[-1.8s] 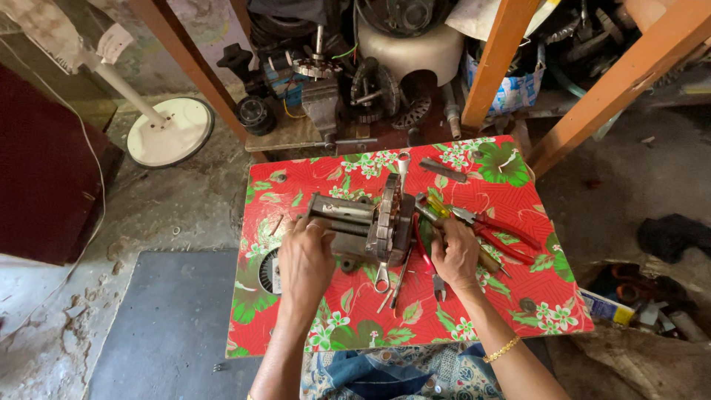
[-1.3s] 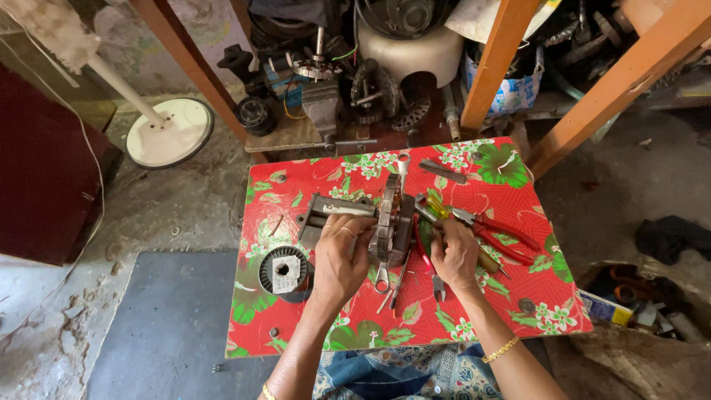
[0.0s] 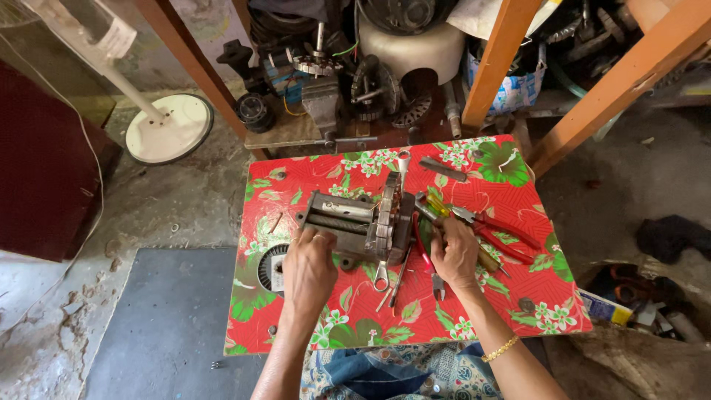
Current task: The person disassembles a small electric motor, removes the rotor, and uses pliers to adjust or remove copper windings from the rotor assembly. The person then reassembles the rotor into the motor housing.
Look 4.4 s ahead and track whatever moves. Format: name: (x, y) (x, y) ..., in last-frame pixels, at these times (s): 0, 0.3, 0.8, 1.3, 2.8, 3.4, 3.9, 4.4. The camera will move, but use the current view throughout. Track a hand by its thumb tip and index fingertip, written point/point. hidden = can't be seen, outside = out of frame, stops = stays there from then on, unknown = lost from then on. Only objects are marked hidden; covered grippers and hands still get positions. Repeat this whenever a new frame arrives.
left hand: (326, 243)/(332, 235) (363, 241)/(374, 214) (357, 238)/(366, 226) (355, 259)/(365, 246) (355, 250)/(365, 239) (357, 213)/(364, 207) (347, 234)/(338, 212) (359, 247)/(369, 235)

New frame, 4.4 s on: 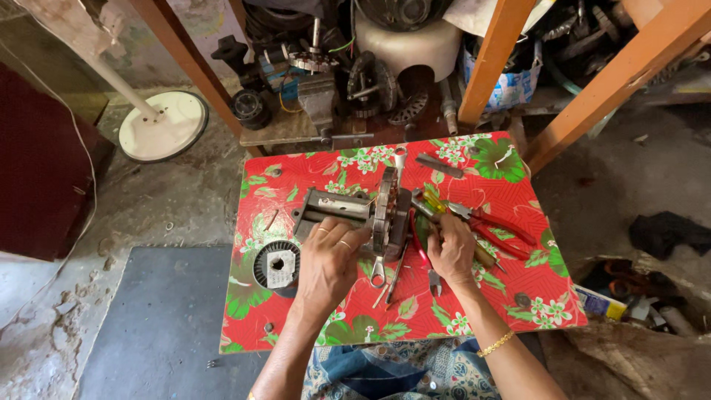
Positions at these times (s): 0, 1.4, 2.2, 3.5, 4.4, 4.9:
black spool of copper wire: (280, 268) (280, 268) (280, 268) (285, 267) (358, 321) (301, 237)
left hand: (356, 246)/(366, 233) (366, 236)/(366, 225) (382, 265)/(385, 262) (305, 275)/(285, 231) (327, 271)/(383, 243) (268, 239)/(307, 212)
right hand: (432, 229)/(437, 224) (434, 231)/(437, 224) (435, 230)/(437, 223) (325, 314)/(344, 254) (428, 361)/(390, 247) (549, 193)/(543, 201)

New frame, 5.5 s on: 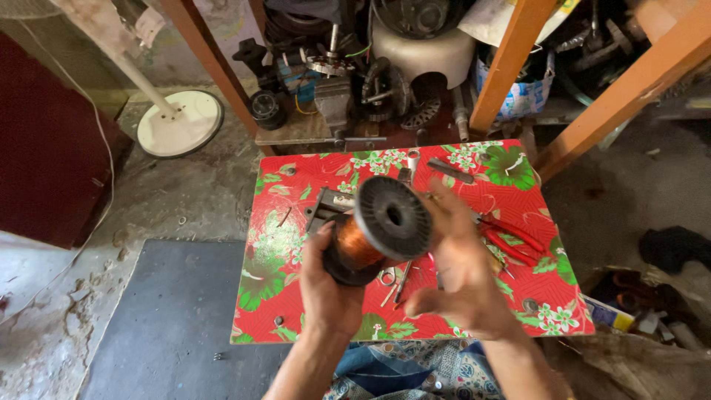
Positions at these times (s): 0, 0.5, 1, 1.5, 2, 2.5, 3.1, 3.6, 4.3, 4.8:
black spool of copper wire: (372, 231) (395, 230) (325, 211) (328, 221) (357, 230) (388, 292) (374, 256) (368, 246) (387, 313) (333, 350)
left hand: (327, 229)/(350, 213) (373, 230)/(357, 211) (278, 216)/(318, 201) (358, 235)/(320, 204) (374, 242)/(331, 193) (394, 305)/(383, 244) (370, 260)/(346, 208) (378, 261)/(343, 213) (380, 324)/(382, 261) (311, 337)/(336, 277)
right hand: (412, 312)/(430, 185) (388, 268)/(387, 235) (467, 230)/(461, 238) (466, 277)/(463, 279) (411, 281)/(404, 276) (432, 270)/(425, 267) (400, 294)/(394, 277) (406, 301)/(409, 300) (413, 273)/(409, 271) (418, 256)/(415, 257)

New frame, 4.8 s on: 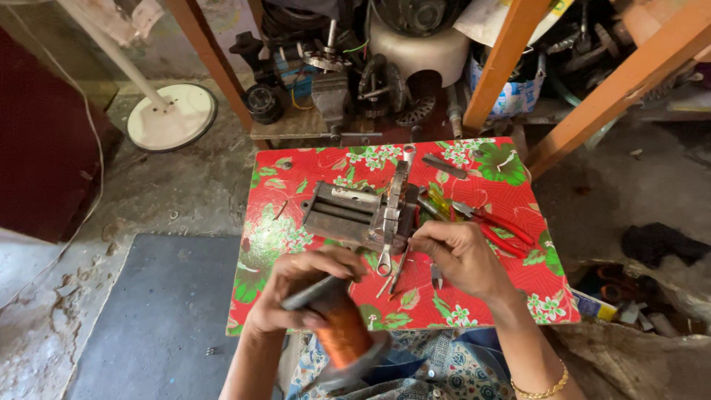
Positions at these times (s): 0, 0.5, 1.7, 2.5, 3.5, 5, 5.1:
black spool of copper wire: (339, 331) (352, 286) (320, 249) (328, 267) (293, 261) stops
left hand: (317, 319)/(340, 262) (348, 290)/(344, 242) (289, 250)/(297, 215) (339, 275)/(336, 240) (373, 246)/(373, 240) (339, 232)/(334, 230) (339, 229)/(333, 222)
right hand: (417, 247)/(414, 248) (391, 275)/(382, 267) (405, 247)/(406, 245) (381, 246)/(389, 249) (382, 240)/(389, 239) (433, 221)/(437, 226) (432, 222)/(438, 226)

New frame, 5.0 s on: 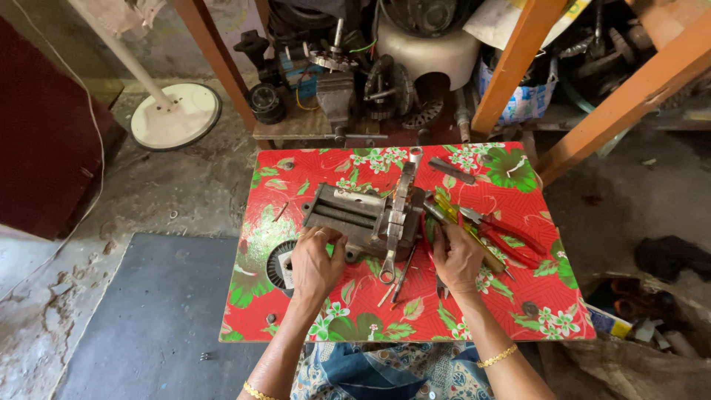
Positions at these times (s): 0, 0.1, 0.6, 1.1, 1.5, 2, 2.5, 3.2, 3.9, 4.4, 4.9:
left hand: (343, 238)/(337, 236) (343, 235)/(337, 227) (386, 202)/(397, 173) (381, 190)/(385, 184) (355, 185)/(358, 180) (343, 192)/(347, 174) (350, 204)/(341, 194) (339, 202)/(343, 208) (318, 195)/(323, 203) (308, 187)/(317, 197) (356, 184)/(350, 183)

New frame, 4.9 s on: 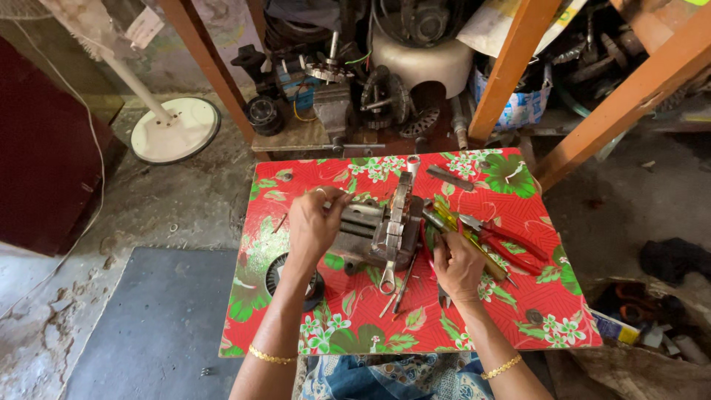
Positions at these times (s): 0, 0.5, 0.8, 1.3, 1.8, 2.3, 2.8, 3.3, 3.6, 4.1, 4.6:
left hand: (348, 194)/(343, 193) (341, 190)/(338, 199) (338, 178)/(336, 190) (334, 201)/(339, 193) (337, 200)/(342, 194) (338, 201)/(341, 193) (342, 198)/(345, 191) (327, 185)/(342, 193) (341, 192)/(346, 195) (351, 194)/(350, 189) (340, 187)/(337, 172)
right hand: (438, 238)/(443, 244) (438, 239)/(443, 242) (437, 239)/(444, 244) (439, 239)/(445, 242) (438, 238)/(443, 242) (438, 241)/(443, 244) (361, 166)/(379, 157) (370, 174)/(378, 175) (370, 176)/(379, 175) (370, 177)/(377, 173) (364, 178)/(376, 174)

